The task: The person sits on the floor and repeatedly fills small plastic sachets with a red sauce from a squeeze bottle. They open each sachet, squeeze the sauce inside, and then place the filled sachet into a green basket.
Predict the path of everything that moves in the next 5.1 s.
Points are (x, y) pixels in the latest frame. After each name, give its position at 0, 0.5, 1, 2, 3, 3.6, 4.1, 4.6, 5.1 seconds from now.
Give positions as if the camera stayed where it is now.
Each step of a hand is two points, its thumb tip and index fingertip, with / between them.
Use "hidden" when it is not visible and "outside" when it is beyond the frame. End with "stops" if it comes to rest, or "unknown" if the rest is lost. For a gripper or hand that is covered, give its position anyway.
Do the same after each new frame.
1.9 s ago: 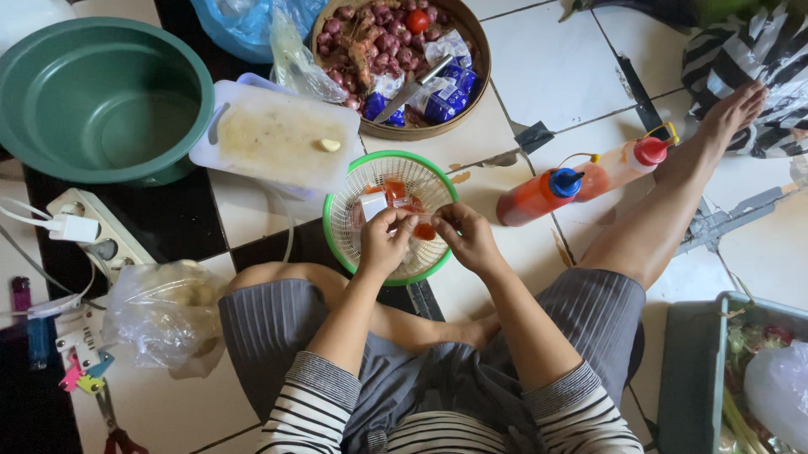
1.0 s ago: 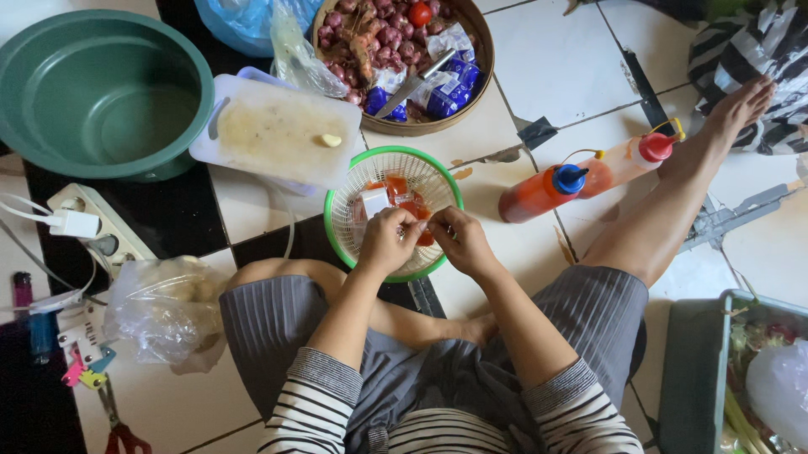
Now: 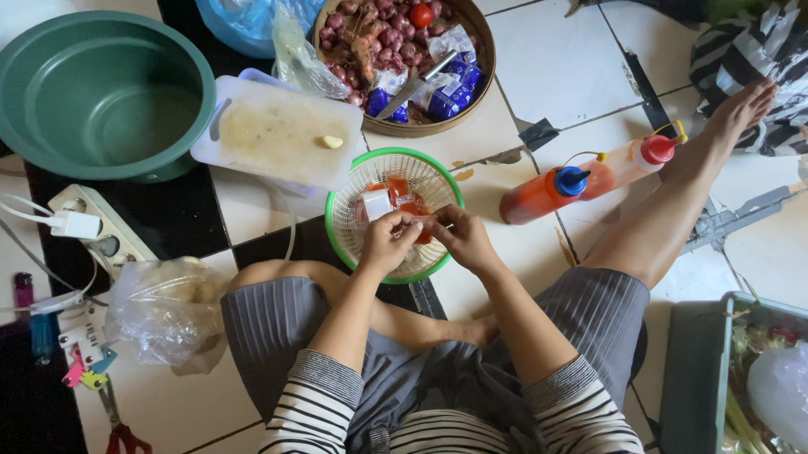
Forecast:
small clear plastic sauce sachet: (424, 232) (381, 203) (369, 213) hidden (361, 217) stops
small clear plastic sauce sachet: hidden hidden hidden hidden (405, 237) (428, 194) (428, 200) (449, 219) (449, 216)
left hand: (420, 225)/(416, 223) (373, 192)/(372, 193) (367, 206)/(361, 195) (376, 218)/(370, 204) (405, 248)/(404, 231) (417, 196)/(407, 210) (415, 211)/(408, 196) (447, 217)/(444, 216) (444, 214)/(443, 217)
right hand: (427, 222)/(427, 219) (419, 209)/(416, 205) (399, 253)/(391, 232) (394, 260)/(391, 242) (417, 239)/(414, 234) (436, 206)/(443, 200) (441, 208)/(443, 207) (448, 224)/(453, 223) (453, 219)/(452, 218)

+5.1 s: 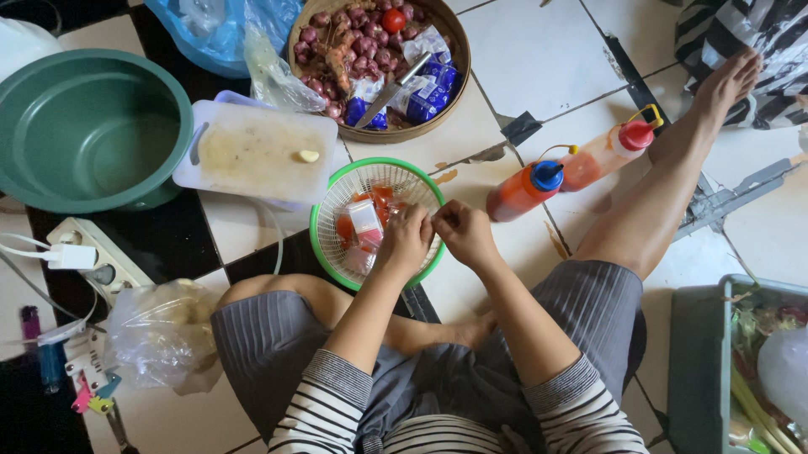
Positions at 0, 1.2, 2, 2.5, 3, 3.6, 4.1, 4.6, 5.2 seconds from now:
blue-capped squeeze bottle of red sauce: (523, 190) (523, 190) (520, 194) (551, 179) (520, 171) (493, 166) (486, 164) stops
small clear plastic sauce sachet: (432, 221) (456, 216) (487, 210) (435, 210) (414, 218) stops
left hand: (426, 220)/(426, 222) (461, 226)/(461, 202) (507, 223)/(498, 193) (456, 221)/(445, 194) (433, 223)/(419, 201) stops
right hand: (437, 223)/(436, 223) (463, 213)/(461, 210) (552, 186)/(520, 210) (540, 174)/(550, 173) (501, 177)/(534, 166) (464, 176)/(512, 153) (464, 176)/(510, 149) (465, 174)/(512, 150) (470, 171)/(516, 154)

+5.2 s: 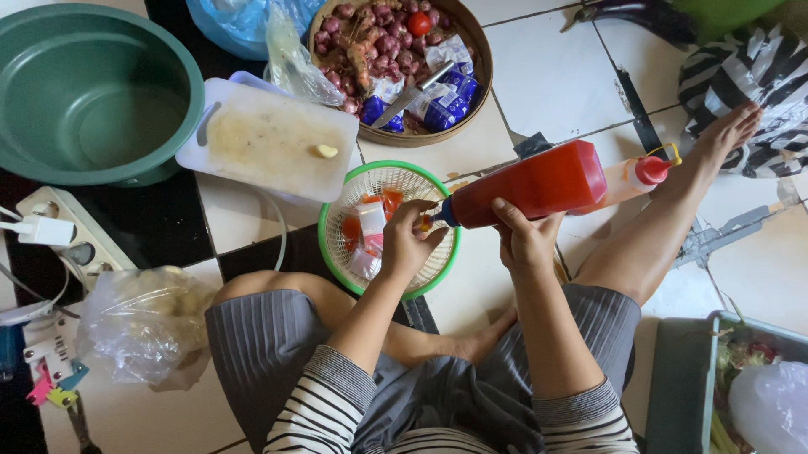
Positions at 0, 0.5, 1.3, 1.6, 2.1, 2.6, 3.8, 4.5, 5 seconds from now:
blue-capped squeeze bottle of red sauce: (526, 187) (542, 186) (546, 189) (561, 193) (528, 231) (562, 219) stops
small clear plastic sauce sachet: (422, 227) (420, 225) (421, 226) (418, 227) (448, 235) (450, 219) (471, 221) stops
left hand: (447, 232)/(436, 207) (447, 233)/(434, 208) (450, 233)/(435, 209) (443, 231)/(429, 207) (449, 240)/(453, 214) (471, 228)/(459, 201) (426, 247)/(419, 229) (435, 207)/(426, 219) (470, 230)/(467, 199)
right hand: (497, 187)/(543, 175) (505, 187)/(550, 179) (501, 187)/(549, 176) (527, 186)/(557, 183) (530, 211)/(496, 222) (506, 231)/(491, 234) (486, 217)/(487, 219) (474, 219)/(475, 221) (472, 215)/(473, 216)

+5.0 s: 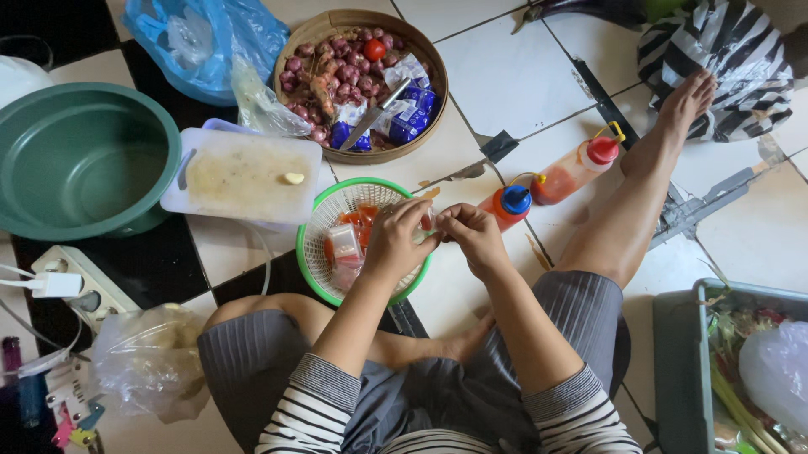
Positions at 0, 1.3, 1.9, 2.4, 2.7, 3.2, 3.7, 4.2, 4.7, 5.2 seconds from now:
blue-capped squeeze bottle of red sauce: (505, 208) (504, 217) (508, 189) (463, 186) (454, 186) (449, 187) (447, 186) (447, 187) (485, 187) (501, 220)
small clear plastic sauce sachet: (433, 223) (478, 230) (399, 227) (380, 238) (382, 239) (383, 236) (383, 236) (383, 237) (384, 234) (441, 229)
left hand: (439, 232)/(431, 204) (492, 238)/(480, 215) (413, 235)/(405, 210) (402, 237)/(384, 215) (405, 237)/(389, 215) (406, 239)/(389, 214) (405, 240)/(388, 214) (406, 240)/(388, 214) (411, 236)/(394, 213) (429, 214)/(442, 205)
right hand: (438, 217)/(440, 219) (528, 210)/(509, 237) (499, 193)/(511, 184) (451, 193)/(485, 179) (442, 197)/(479, 175) (436, 193)/(476, 170) (434, 193)/(474, 171) (432, 188)/(475, 166) (480, 183)/(502, 181) (514, 200)/(481, 217)

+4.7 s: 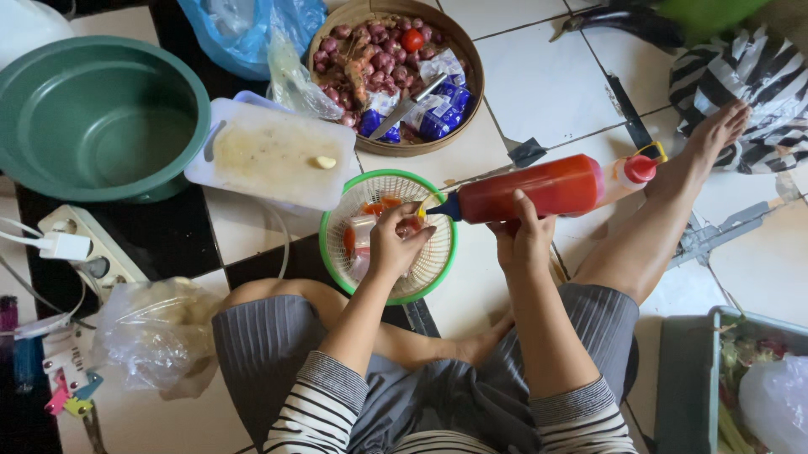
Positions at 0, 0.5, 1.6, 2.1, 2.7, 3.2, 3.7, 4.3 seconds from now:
blue-capped squeeze bottle of red sauce: (525, 190) (524, 225) (540, 216) stops
small clear plastic sauce sachet: (408, 227) (471, 228) (453, 233) (437, 239) (434, 243) (432, 244) (428, 245) (417, 239)
left hand: (435, 232)/(420, 207) (457, 211)/(468, 204) (451, 228)/(448, 225) (431, 230)/(425, 231) (432, 230)/(425, 233) (424, 236)/(420, 236) (423, 244)/(421, 246) (413, 238)/(412, 240)
right hand: (517, 185)/(536, 186) (538, 207)/(501, 220) (454, 233)/(456, 230) (443, 233)/(445, 232) (438, 233)/(439, 236) (435, 235)/(436, 237) (433, 231)/(430, 232) (424, 235)/(423, 236)

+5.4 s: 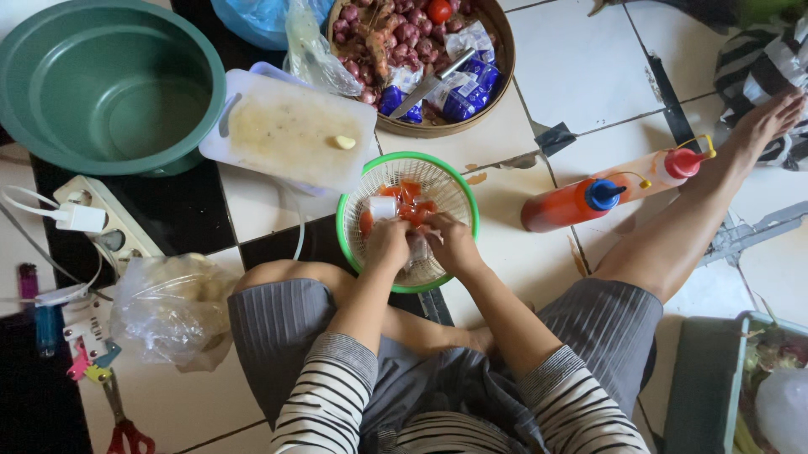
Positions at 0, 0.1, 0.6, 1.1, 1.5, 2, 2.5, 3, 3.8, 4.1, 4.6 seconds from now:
small clear plastic sauce sachet: (418, 243) (419, 243) (428, 220) (432, 221) (429, 223) (435, 223) (435, 226) (437, 224) (437, 222) (438, 219) (448, 223)
left hand: (413, 232)/(412, 232) (418, 235)/(417, 231) (416, 215)/(413, 214) (428, 217)/(419, 208) (428, 222)/(424, 220) (433, 222)/(433, 220) (432, 225)/(432, 223) (433, 218)/(436, 219) (435, 227)/(430, 231) (433, 225)/(429, 229) (442, 224)/(436, 224)
right hand: (426, 236)/(421, 224) (430, 233)/(427, 217) (440, 219)/(437, 215) (440, 223)/(440, 220) (430, 232)/(431, 230) (433, 231)/(433, 231) (432, 233)/(433, 233) (439, 224)/(438, 228) (441, 227)/(444, 225) (448, 222)/(449, 220) (450, 221)/(450, 221)

